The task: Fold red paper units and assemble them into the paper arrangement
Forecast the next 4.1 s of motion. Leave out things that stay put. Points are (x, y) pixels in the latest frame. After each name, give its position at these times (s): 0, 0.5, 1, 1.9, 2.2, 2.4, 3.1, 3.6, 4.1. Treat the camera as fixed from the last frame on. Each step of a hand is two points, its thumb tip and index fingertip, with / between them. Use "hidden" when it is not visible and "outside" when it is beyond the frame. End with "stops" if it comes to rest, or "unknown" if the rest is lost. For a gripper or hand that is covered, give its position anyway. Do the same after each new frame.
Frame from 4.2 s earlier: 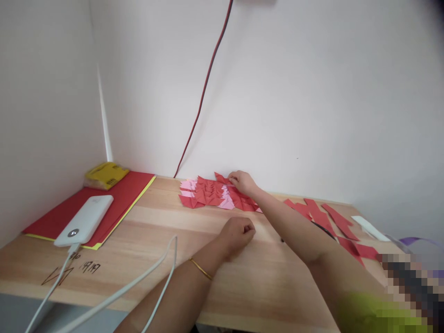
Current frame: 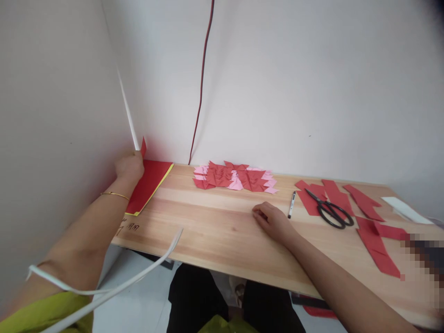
red paper sheet: (144, 148) (144, 160) (144, 138) (264, 253) (249, 248) (249, 238) (247, 231) stops
left hand: (137, 161)/(136, 160) (136, 150)/(135, 149) (106, 126)/(106, 122) (219, 241)/(220, 238) (218, 261)/(220, 261) (217, 247)/(213, 255) (217, 234)/(215, 222) (216, 234)/(216, 227) (215, 225)/(207, 219)
right hand: (257, 214)/(254, 214) (257, 214)/(254, 213) (254, 214)/(252, 211) (317, 255)/(307, 254) (290, 275)/(284, 276) (287, 260)/(292, 273) (278, 245)/(283, 253) (276, 240)/(283, 249) (275, 240)/(283, 246)

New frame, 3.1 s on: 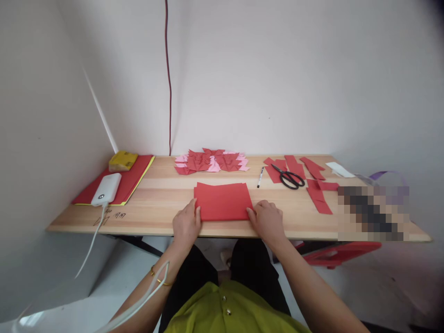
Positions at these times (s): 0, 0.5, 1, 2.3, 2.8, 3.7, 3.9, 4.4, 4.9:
red paper sheet: (223, 202) (223, 201) (222, 202) (218, 174) stops
left hand: (198, 209)/(197, 200) (198, 209)/(198, 204) (196, 201)/(189, 198) (197, 163)/(198, 162) (199, 164)/(196, 168) (197, 165)/(194, 166) stops
right hand: (248, 209)/(253, 215) (247, 205)/(253, 212) (246, 205)/(253, 210) (240, 160)/(239, 164) (243, 158)/(242, 165) (241, 161)/(239, 164) stops

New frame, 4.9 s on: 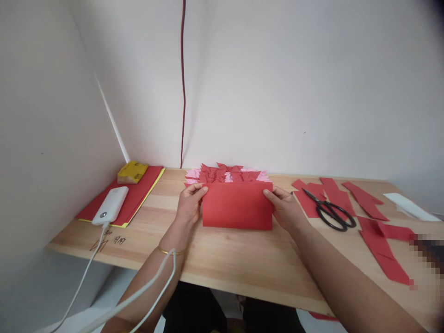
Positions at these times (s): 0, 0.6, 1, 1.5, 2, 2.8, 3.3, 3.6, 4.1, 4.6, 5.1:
red paper sheet: (237, 205) (237, 204) (236, 205) (236, 205) (237, 206) (237, 207) (236, 207) (234, 208) (234, 220) stops
left hand: (209, 189)/(206, 187) (208, 187)/(204, 186) (208, 187)/(204, 187) (207, 186)/(203, 187) (206, 186)/(202, 187) (206, 187)/(202, 189) (205, 187)/(201, 189) (205, 186)/(200, 189) (206, 194)/(203, 198) (208, 198)/(207, 202) (208, 200)/(207, 199)
right hand: (265, 192)/(263, 192) (267, 191)/(268, 194) (268, 190)/(268, 194) (270, 189)/(271, 197) (269, 189)/(270, 197) (267, 190)/(266, 196) (266, 190)/(267, 197) (266, 191)/(266, 198) (259, 203)/(270, 209) (258, 206)/(261, 209) (256, 205)/(254, 200)

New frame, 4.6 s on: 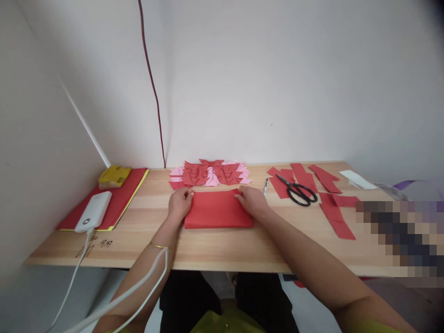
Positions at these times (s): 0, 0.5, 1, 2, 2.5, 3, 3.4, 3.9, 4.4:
right hand: (238, 195)/(241, 197) (237, 194)/(234, 190) (227, 202)/(231, 197) (235, 202)/(233, 200) (219, 208)/(219, 200) (248, 208)/(245, 200) (220, 205)/(219, 198) stops

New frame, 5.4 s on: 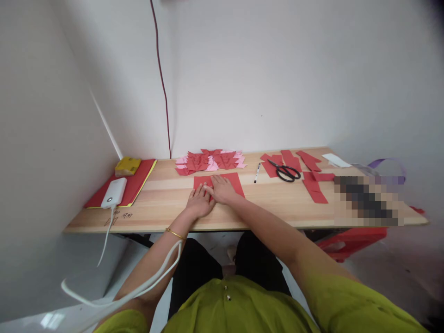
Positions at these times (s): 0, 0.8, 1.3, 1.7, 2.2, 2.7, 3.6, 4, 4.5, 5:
black-handled scissors: (283, 171) (278, 168) (277, 166) (273, 164) (260, 169) (257, 180) (256, 172) (243, 167) (227, 175) (237, 181)
white pen with black tip: (257, 172) (257, 172) (257, 172) (257, 172) (258, 162) stops
left hand: (216, 199)/(209, 188) (213, 198)/(208, 188) (219, 178)/(217, 173) (219, 180)/(216, 176) (220, 180)/(217, 176) (218, 180)/(217, 176) (220, 179)/(218, 171) (225, 181)/(219, 169) (215, 173)/(217, 175) (219, 176)/(220, 170)
right hand: (204, 187)/(210, 179) (276, 170)/(279, 167) (274, 169)/(281, 165) (272, 166)/(278, 160) (257, 175)/(259, 168) (254, 184)/(256, 178) (261, 175)/(261, 176) (247, 163)/(247, 165) (229, 174)/(229, 177) (241, 175)/(235, 177)

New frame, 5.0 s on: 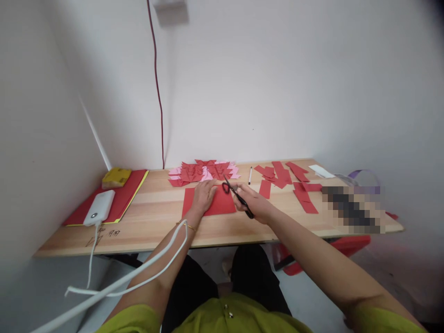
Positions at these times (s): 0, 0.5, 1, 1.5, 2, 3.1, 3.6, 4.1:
black-handled scissors: (234, 193) (259, 199) (261, 195) (261, 195) (261, 195) (259, 200) (249, 199) (242, 206)
left hand: (215, 187)/(216, 181) (212, 190)/(208, 187) (211, 188)/(210, 183) (213, 188)/(213, 181) (212, 187)/(212, 181) (211, 186)/(213, 187) (211, 186)/(213, 186) (216, 188)/(216, 180)
right hand: (238, 188)/(232, 189) (261, 207)/(257, 204) (227, 185)/(226, 186) (225, 186)/(229, 189) (223, 187)/(230, 188) (270, 216)/(261, 205) (259, 216)/(250, 205) (255, 221)/(243, 212)

